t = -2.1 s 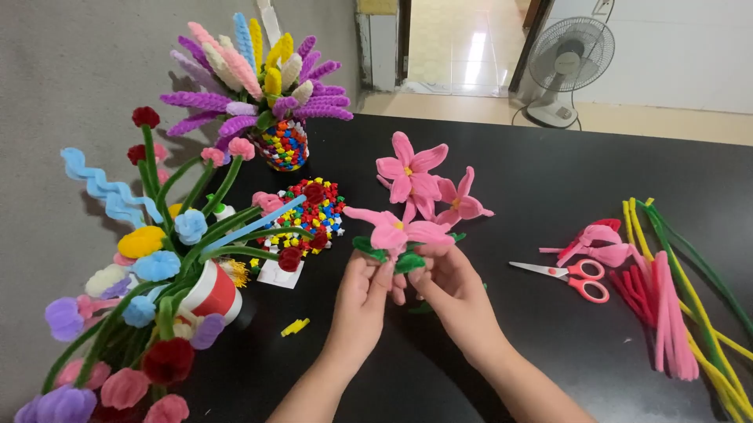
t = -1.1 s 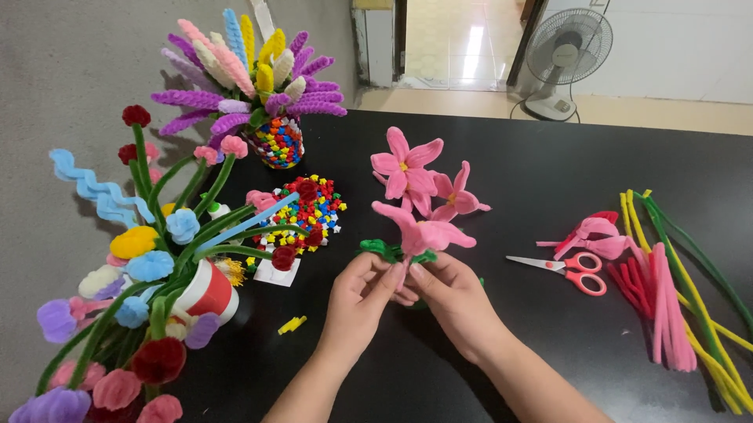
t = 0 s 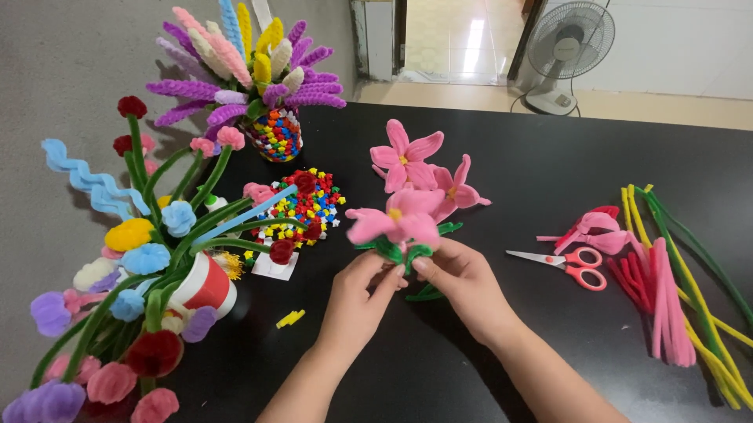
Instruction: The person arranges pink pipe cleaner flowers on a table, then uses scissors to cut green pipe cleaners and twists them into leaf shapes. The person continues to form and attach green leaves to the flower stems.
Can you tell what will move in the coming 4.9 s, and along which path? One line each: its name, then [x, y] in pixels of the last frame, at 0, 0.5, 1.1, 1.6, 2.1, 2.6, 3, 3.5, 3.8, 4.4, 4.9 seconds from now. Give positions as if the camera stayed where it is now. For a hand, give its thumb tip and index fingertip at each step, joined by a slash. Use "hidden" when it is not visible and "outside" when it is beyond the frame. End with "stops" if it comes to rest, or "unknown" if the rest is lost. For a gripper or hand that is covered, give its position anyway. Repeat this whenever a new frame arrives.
large pink pipe cleaner flower: [397, 217] [417, 227] [499, 218] [454, 257] [407, 201] [377, 211] [376, 196] [377, 197] [398, 198] [459, 230] [492, 212]
green pipe cleaner leaf: [384, 247] hidden hidden hidden hidden hidden hidden hidden [374, 216] [418, 241] [431, 256]
green pipe cleaner leaf: [418, 253] [407, 256] [463, 237] hidden hidden hidden hidden hidden hidden hidden [443, 270]
left hand: [401, 271]/[405, 268] [403, 271]/[409, 269] [453, 238]/[460, 235] [431, 242]/[439, 248] [421, 225]/[406, 216] [365, 201]/[361, 193] [357, 202]/[356, 205] [357, 201]/[364, 196] [358, 204]/[371, 198] [401, 228]/[414, 225] [412, 237]/[419, 232]
right hand: [414, 263]/[403, 254] [418, 266]/[406, 250] [476, 237]/[471, 230] [474, 259]/[453, 236] [502, 231]/[479, 213] [506, 224]/[481, 211] [510, 220]/[482, 207] [510, 219]/[483, 207] [509, 218]/[482, 204] [470, 227]/[449, 228] [505, 214]/[494, 223]

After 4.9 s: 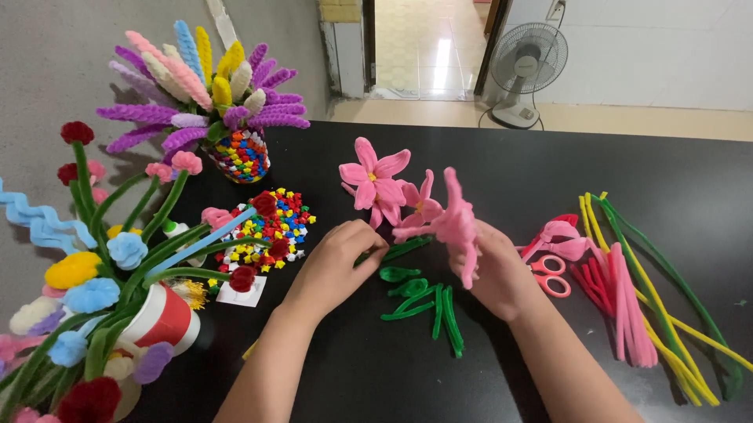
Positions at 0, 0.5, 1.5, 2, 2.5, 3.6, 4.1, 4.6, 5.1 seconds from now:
large pink pipe cleaner flower: [456, 227] [456, 202] [493, 181] [497, 188] [491, 201] [497, 212] stops
pink pipe cleaner flower: [372, 176] [372, 176] [372, 176] [372, 176] [372, 176] [408, 225] [421, 209] [411, 215] [400, 223]
pink pipe cleaner flower: [384, 210] [384, 210] [384, 210] [384, 210] [372, 215] [377, 250] [380, 234] [350, 217] [352, 225]
left hand: [381, 256]/[387, 250] [377, 234]/[377, 208] [369, 231]/[374, 219] [380, 235]/[383, 221] [353, 226]/[344, 195] [380, 239]/[386, 225] [377, 236]/[375, 231] [342, 211]/[341, 208] [350, 219]/[339, 206]
right hand: [469, 229]/[459, 237] [471, 226]/[466, 231] [499, 209]/[495, 206] [503, 211]/[505, 208] [516, 213]/[528, 215] [439, 235]/[435, 220] [452, 226]/[449, 219] [446, 230]/[440, 218] [432, 248]/[435, 226]

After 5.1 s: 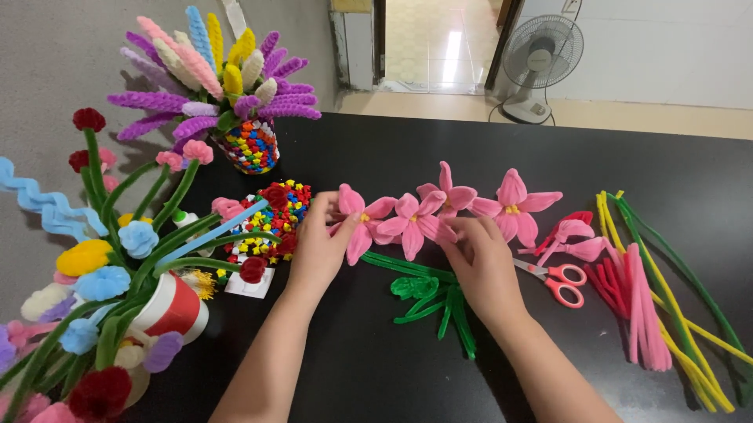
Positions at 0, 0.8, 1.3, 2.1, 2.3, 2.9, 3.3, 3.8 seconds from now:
pink pipe cleaner flower: [413, 219] [386, 217] stops
pink pipe cleaner flower: [362, 219] [364, 217] [363, 213] [351, 198] [341, 189] [350, 175] [376, 179] [376, 179]
left hand: [360, 212]/[350, 199] [348, 226]/[357, 207] [360, 220]/[342, 200] [328, 207]/[327, 189] [316, 200]/[312, 182] [325, 193]/[307, 175] [355, 205]/[329, 174] [357, 209]/[339, 190]
right hand: [443, 244]/[446, 222] [419, 263]/[413, 253] [434, 255]/[430, 243] [430, 252]/[427, 247] [423, 255]/[419, 251] [409, 265]/[404, 258] stops

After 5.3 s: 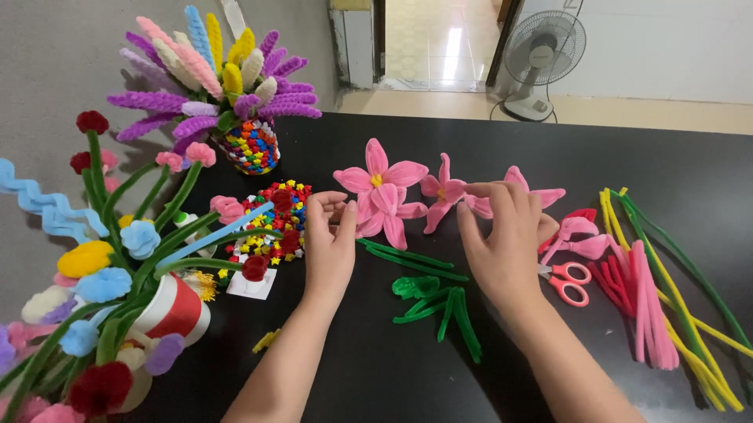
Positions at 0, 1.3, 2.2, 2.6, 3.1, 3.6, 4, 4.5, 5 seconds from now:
large pink pipe cleaner flower: [521, 194] [521, 194] [521, 194] [521, 194] [513, 201] [454, 122] [428, 154] [430, 169] [433, 170]
small pink pipe cleaner flower: [444, 193] [445, 192] [441, 208] stops
right hand: [461, 208]/[464, 197] [468, 171]/[451, 170] [457, 183]/[443, 187] [462, 172]/[459, 159] [542, 187]/[531, 190] [489, 129]/[488, 119] [466, 160]/[459, 145] [467, 170]/[447, 149] [436, 177]/[440, 160]

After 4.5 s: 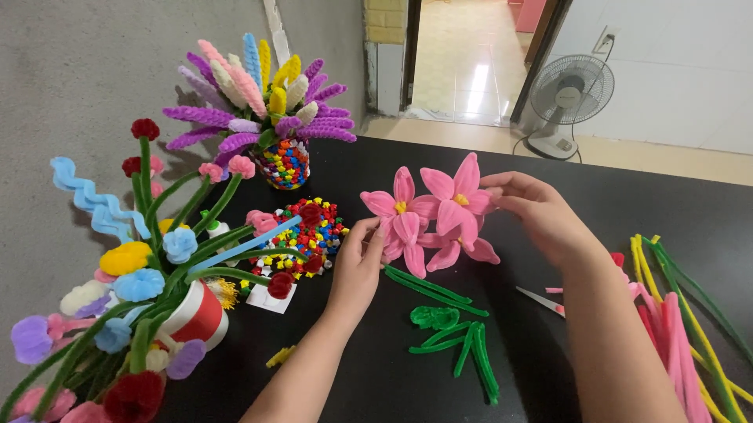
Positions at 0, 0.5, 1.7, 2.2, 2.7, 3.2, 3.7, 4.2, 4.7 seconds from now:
green pipe cleaner leaf: [424, 316] [424, 316] hidden [434, 315] [433, 333] [432, 352] [431, 373] stops
green pipe cleaner leaf: [445, 318] [445, 318] hidden [458, 317] [492, 283] [523, 280] [494, 294] [485, 309] [483, 308]
long green pipe cleaner pieces: [433, 290] [433, 290] [433, 290] [433, 290] [433, 290] [450, 323] [428, 415] [434, 417] [434, 417]
short green pipe cleaner pieces: [464, 349] [464, 349] [464, 349] [464, 349] [464, 349] [464, 349] [483, 390] [503, 416] [503, 416]
left hand: [381, 232]/[385, 222] [380, 222]/[380, 218] [439, 312]/[444, 299] [439, 322]/[436, 318] [442, 310]/[446, 290] [437, 322]/[428, 320] [473, 354]/[455, 357] [454, 317]/[473, 309] [453, 320]/[476, 310]
right hand: [494, 203]/[475, 181] [464, 207]/[467, 191] [449, 318]/[463, 306] [455, 324]/[462, 308] [506, 295]/[508, 280] [538, 292]/[537, 273] [512, 304]/[512, 283] [596, 290]/[586, 261] [587, 291]/[573, 293]

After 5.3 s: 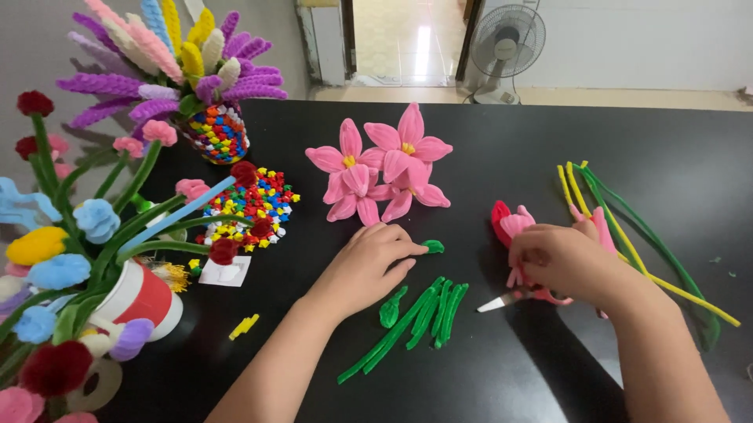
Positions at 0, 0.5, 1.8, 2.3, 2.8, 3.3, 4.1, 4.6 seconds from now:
green pipe cleaner leaf: [391, 310] [391, 310] [391, 310] [412, 278] [442, 231] [445, 253] [429, 237] [432, 252]
green pipe cleaner leaf: [432, 247] [434, 248] [424, 234] [420, 238] [429, 220] [418, 238] [417, 249] [424, 244]
red-handled scissors: [526, 295] [542, 286] stops
bunch of pink and red pipe cleaner petals: [513, 228] [471, 201] stops
left hand: [411, 262]/[427, 254] [412, 265]/[422, 257] [405, 248]/[401, 247] [408, 254]/[404, 252] [427, 242]/[422, 203] [444, 264]/[437, 255] [438, 266]/[443, 271] [444, 273]/[449, 290]
right hand: [561, 214]/[525, 270] [497, 253]/[473, 236] [416, 293]/[423, 288] [426, 269]/[431, 267] [436, 253]/[422, 260] [435, 254]/[427, 257] stops

